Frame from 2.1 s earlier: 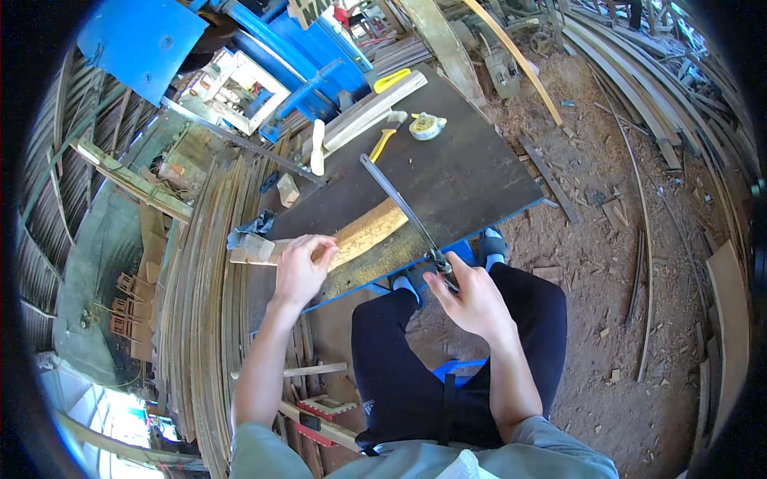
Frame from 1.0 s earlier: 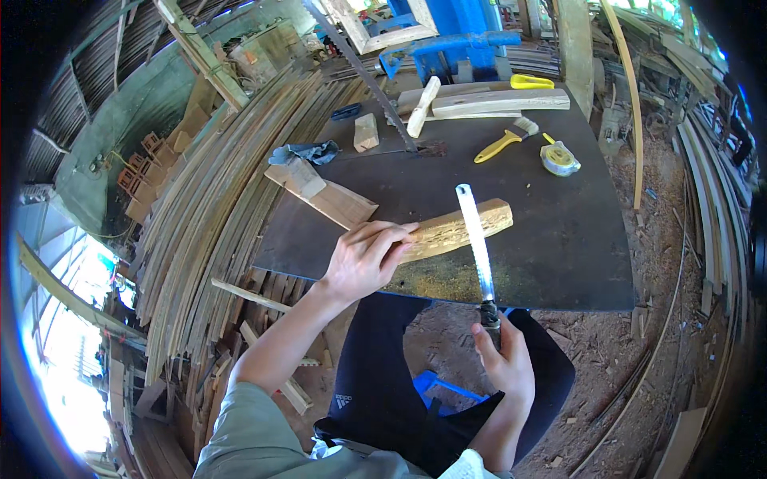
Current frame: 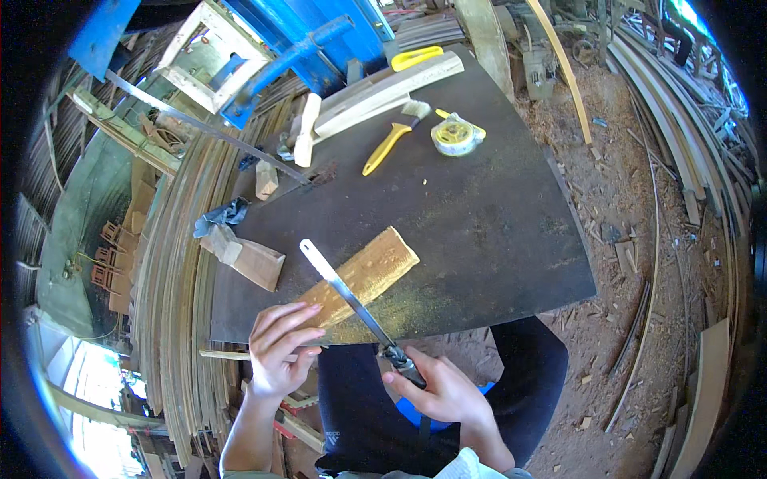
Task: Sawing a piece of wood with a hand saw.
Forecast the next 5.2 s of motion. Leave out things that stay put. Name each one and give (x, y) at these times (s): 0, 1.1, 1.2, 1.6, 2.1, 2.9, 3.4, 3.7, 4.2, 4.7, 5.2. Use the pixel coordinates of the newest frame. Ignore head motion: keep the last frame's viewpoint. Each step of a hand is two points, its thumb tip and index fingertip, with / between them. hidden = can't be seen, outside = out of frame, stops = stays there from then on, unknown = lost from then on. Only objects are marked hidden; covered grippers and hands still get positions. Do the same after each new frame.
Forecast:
small hand saw: (376, 332) (468, 309) (473, 309) (425, 318) (377, 309) (382, 324) (385, 332) (363, 321) (360, 315) (341, 325) (338, 313)
yellowish notched wood block: (355, 283) (340, 288) (340, 288) (340, 288) (340, 288) (340, 288) (340, 288) (345, 291) (346, 289) (354, 281) (358, 277)
left hand: (318, 338)/(316, 333) outside outside outside outside/(171, 475) (168, 434)/(175, 429) (330, 330)/(302, 292) (329, 321)/(308, 291) (324, 322)/(307, 300) (324, 318)/(304, 282) (329, 316)/(310, 282)
right hand: (384, 378)/(400, 374) (452, 363)/(452, 358) (455, 363)/(457, 361) (415, 369)/(429, 373) (395, 399)/(407, 400) (394, 416)/(405, 416) (382, 369)/(399, 369) (361, 355)/(381, 353) (360, 351)/(377, 352) (347, 360)/(368, 360) (345, 348)/(365, 351)

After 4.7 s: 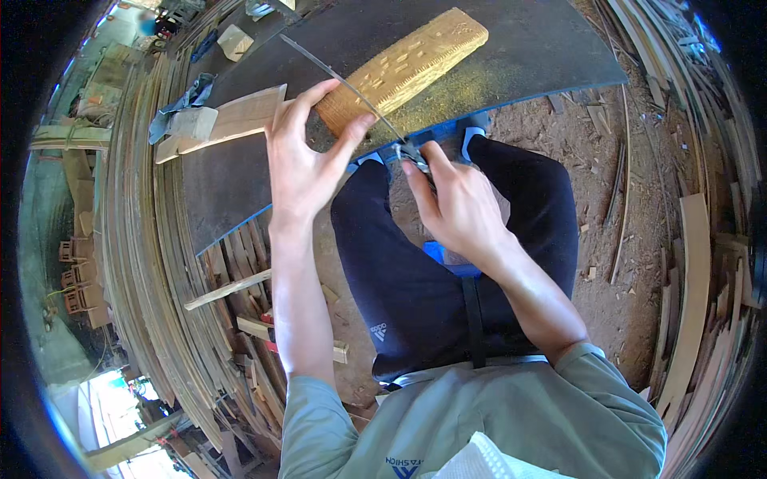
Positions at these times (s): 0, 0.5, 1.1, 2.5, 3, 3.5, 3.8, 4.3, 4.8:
small hand saw: (389, 128) (383, 114) (375, 119) (373, 124) (403, 145) (451, 154) (383, 109) (377, 118) (490, 218)
yellowish notched wood block: (403, 68) (404, 67) (402, 74) (401, 73) (395, 75) (388, 78) (400, 73) (391, 82) (396, 71)
right hand: (406, 169)/(428, 168) (399, 156)/(422, 156) (394, 164)/(414, 157) (399, 166)/(414, 154) (427, 191)/(443, 187) (455, 197)/(467, 195) (394, 152)/(418, 152) (397, 156)/(416, 157) (485, 251)/(496, 251)

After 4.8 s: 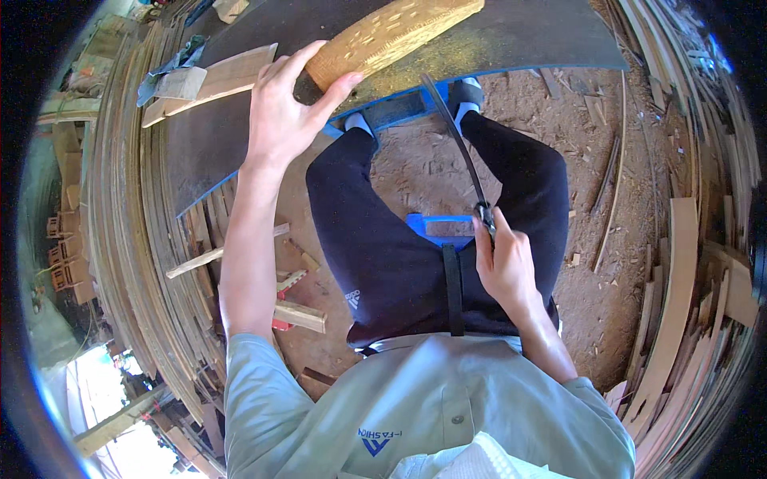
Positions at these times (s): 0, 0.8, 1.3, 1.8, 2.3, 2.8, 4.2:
small hand saw: (477, 187) (369, 67) (446, 154) (391, 77) (372, 69) (478, 175) (469, 192)
right hand: (470, 220)/(482, 221) (383, 108)/(407, 113) (450, 194)/(461, 192) (400, 117)/(419, 117) (380, 106)/(406, 112) (475, 216)/(486, 215) (472, 226)/(479, 223)

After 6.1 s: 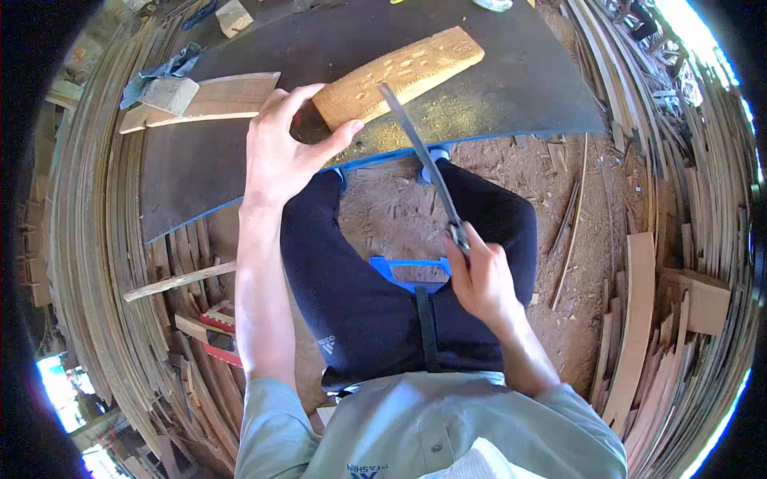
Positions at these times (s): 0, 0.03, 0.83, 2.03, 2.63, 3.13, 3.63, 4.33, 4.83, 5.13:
small hand saw: (447, 204) (439, 194) (368, 112) (375, 119) (392, 155) (392, 126) (379, 115) (470, 213) (445, 140) (446, 104)
left hand: (357, 125)/(326, 90) (357, 125)/(327, 90) (359, 126)/(328, 90) (357, 128)/(328, 85) (356, 123)/(329, 87) (357, 129)/(329, 90) (357, 130)/(327, 89) (367, 128)/(337, 90) (384, 124)/(349, 84) (385, 124)/(353, 87)
right hand: (449, 248)/(456, 243) (439, 235)/(447, 231) (378, 151)/(403, 163) (380, 161)/(403, 170) (401, 194)/(419, 204) (400, 170)/(415, 174) (383, 157)/(404, 168) (469, 251)/(474, 250) (441, 184)/(446, 186) (444, 148)/(451, 173)

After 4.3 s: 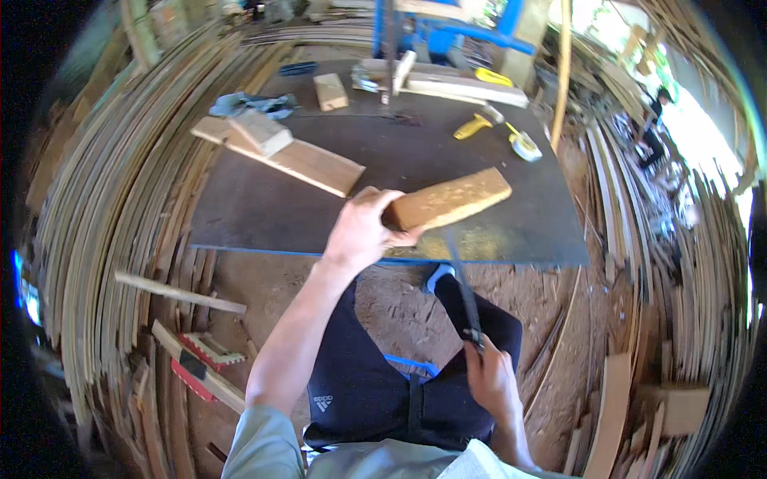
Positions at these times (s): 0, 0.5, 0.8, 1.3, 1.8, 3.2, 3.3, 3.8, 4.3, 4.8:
small hand saw: (472, 314) (467, 256) (473, 230) (474, 246) (470, 248) (491, 245) (486, 243) (475, 240) (461, 237) (435, 244)
yellowish notched wood block: (452, 200) (451, 200) (451, 200) (454, 199) (447, 198) (445, 190) (446, 191) (452, 192) (437, 201) (442, 212)
left hand: (413, 234)/(399, 198) (428, 235)/(408, 196) (429, 235)/(411, 200) (431, 235)/(413, 199) (432, 228)/(407, 208) (424, 205)/(402, 201) (423, 204)/(401, 201) (433, 220)/(406, 196) (416, 232)/(395, 194) (409, 244)/(389, 200)
right hand: (467, 342)/(470, 343) (457, 287)/(459, 291) (464, 262)/(465, 282) (464, 281)/(469, 302) (458, 282)/(466, 298) (469, 279)/(482, 301) (466, 278)/(479, 299) (442, 286)/(451, 294) (443, 277)/(455, 269) (426, 270)/(439, 279)

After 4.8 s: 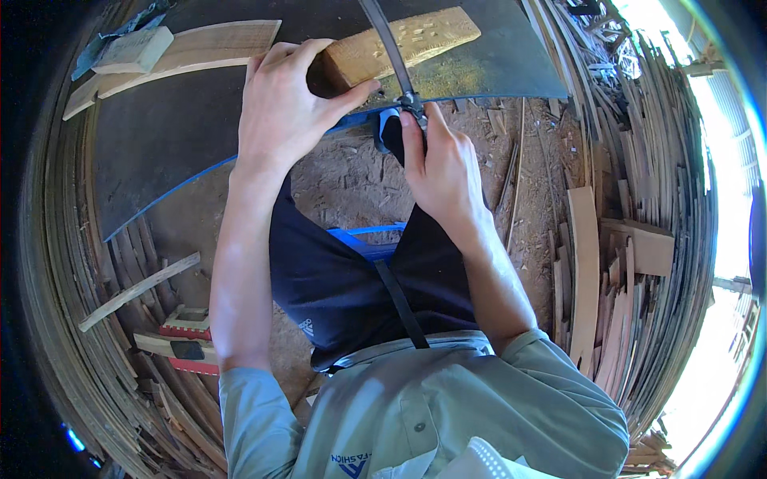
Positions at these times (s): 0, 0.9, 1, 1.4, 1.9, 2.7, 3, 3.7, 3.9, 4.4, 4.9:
small hand saw: (405, 84) (363, 86) (360, 85) (395, 139) (367, 69) (375, 85) (426, 157) (401, 72) (377, 76) (362, 86) (354, 86)
yellowish notched wood block: (403, 46) (394, 46) (395, 47) (391, 47) (394, 37) (405, 47) (397, 39) (392, 35) stops
left hand: (370, 92)/(327, 45) (349, 89)/(323, 49) (345, 89)/(320, 49) (339, 93)/(311, 51) (343, 86)/(313, 47) (353, 92)/(317, 57) (357, 87)/(311, 51) (356, 87)/(316, 42) (356, 91)/(315, 43) (345, 91)/(310, 53) (336, 93)/(304, 56)
right hand: (402, 119)/(418, 126) (373, 125)/(392, 127) (372, 128)/(390, 129) (401, 174)/(412, 173) (378, 113)/(391, 121) (381, 123)/(398, 134) (426, 185)/(432, 178) (399, 112)/(409, 126) (383, 111)/(394, 122) (371, 119)/(389, 127) (370, 122)/(389, 128)

